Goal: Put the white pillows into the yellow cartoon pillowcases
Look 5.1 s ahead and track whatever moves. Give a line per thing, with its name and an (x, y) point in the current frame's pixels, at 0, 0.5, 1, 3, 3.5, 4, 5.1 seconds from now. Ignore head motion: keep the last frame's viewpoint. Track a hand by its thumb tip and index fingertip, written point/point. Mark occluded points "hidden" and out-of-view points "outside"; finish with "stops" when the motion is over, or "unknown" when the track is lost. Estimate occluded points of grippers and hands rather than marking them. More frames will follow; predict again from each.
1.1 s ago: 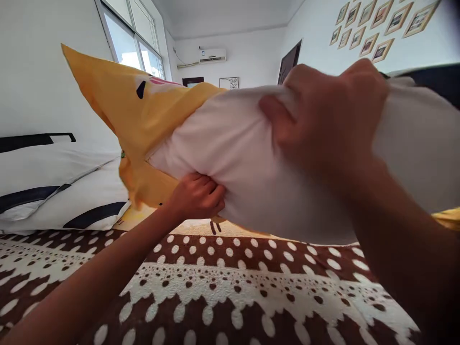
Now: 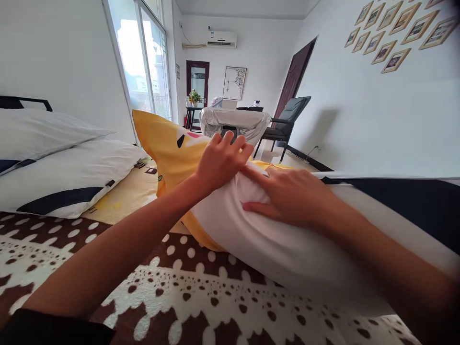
white pillow with navy stripe: (302, 230) (302, 222) (308, 224) (242, 243) (199, 239) (202, 230) (196, 237)
yellow cartoon pillowcase: (176, 153) (189, 153) (203, 155) (196, 179) (206, 168) (202, 174) (186, 186)
left hand: (240, 148)/(241, 151) (255, 161)/(261, 158) (235, 179)/(236, 179) (188, 207)/(200, 211) (177, 181)/(176, 180) (180, 201)/(185, 189) (125, 227)/(120, 239)
right hand: (246, 205)/(245, 167) (248, 188)/(248, 179) (256, 184)/(259, 187) (270, 203)/(270, 215) (236, 224)/(238, 227) (237, 176)/(239, 182) (242, 207)/(234, 199)

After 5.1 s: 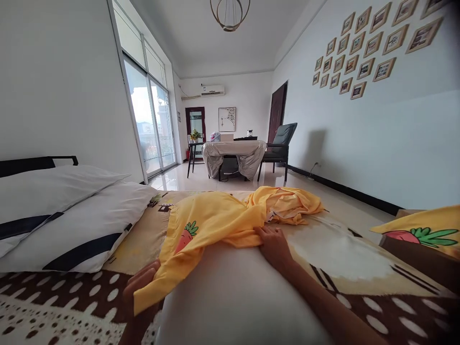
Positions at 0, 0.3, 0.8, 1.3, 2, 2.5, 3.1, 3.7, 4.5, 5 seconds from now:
white pillow with navy stripe: (226, 283) (240, 292) (250, 328) (246, 334) (226, 247) (224, 236) (224, 233) (225, 233) (223, 234) (221, 239)
yellow cartoon pillowcase: (208, 225) (214, 242) (226, 261) (230, 270) (224, 236) (221, 224) (221, 222) (222, 221) (220, 223) (219, 230)
left hand: (161, 278)/(155, 294) (145, 298)/(135, 317) (146, 334)/outside outside (209, 239)/(210, 240) (203, 231)/(208, 234) (200, 240)/(205, 238) (202, 228)/(204, 233) (202, 243)/(207, 245) unknown
right hand: (265, 241)/(255, 233) (305, 260)/(300, 268) (330, 299)/(324, 304) (355, 322)/(336, 309) (245, 237)/(243, 234) (247, 234)/(247, 232) (252, 225)/(252, 231) (252, 221)/(252, 228) unknown

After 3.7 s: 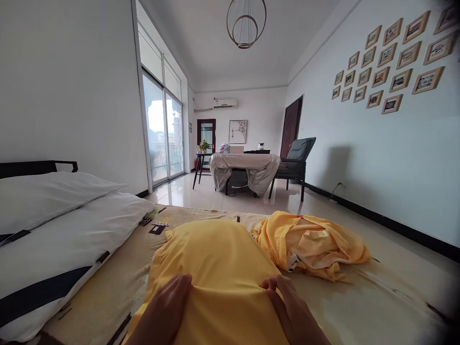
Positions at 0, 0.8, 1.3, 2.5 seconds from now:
left hand: (188, 287)/(189, 295) (184, 319)/(192, 320) unknown

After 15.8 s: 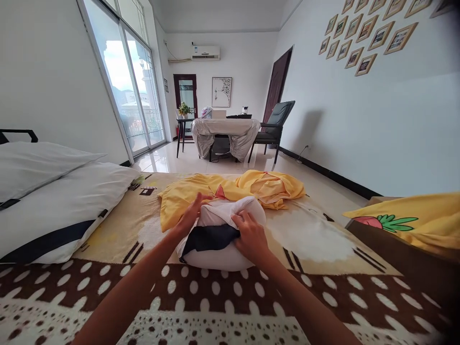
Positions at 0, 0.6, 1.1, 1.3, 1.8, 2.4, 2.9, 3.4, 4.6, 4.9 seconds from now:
white pillow with navy stripe: (221, 235) (239, 227) (253, 249) (251, 249) (242, 267) (239, 260) (241, 264) (245, 266) (244, 261) (241, 255)
yellow cartoon pillowcase: (194, 196) (188, 187) (196, 205) (199, 210) (198, 212) (194, 208) (195, 207) (199, 208) (202, 208) (199, 203)
left hand: (203, 194)/(212, 201) (211, 201)/(220, 199) unknown
right hand: (240, 236)/(231, 220) (279, 241)/(265, 238) (272, 228)/(259, 213) (269, 221)/(259, 215) (248, 247)/(246, 251) (240, 236)/(240, 238) (244, 242)/(243, 244) (260, 246)/(257, 249) (257, 251)/(232, 244) (238, 227)/(222, 222)

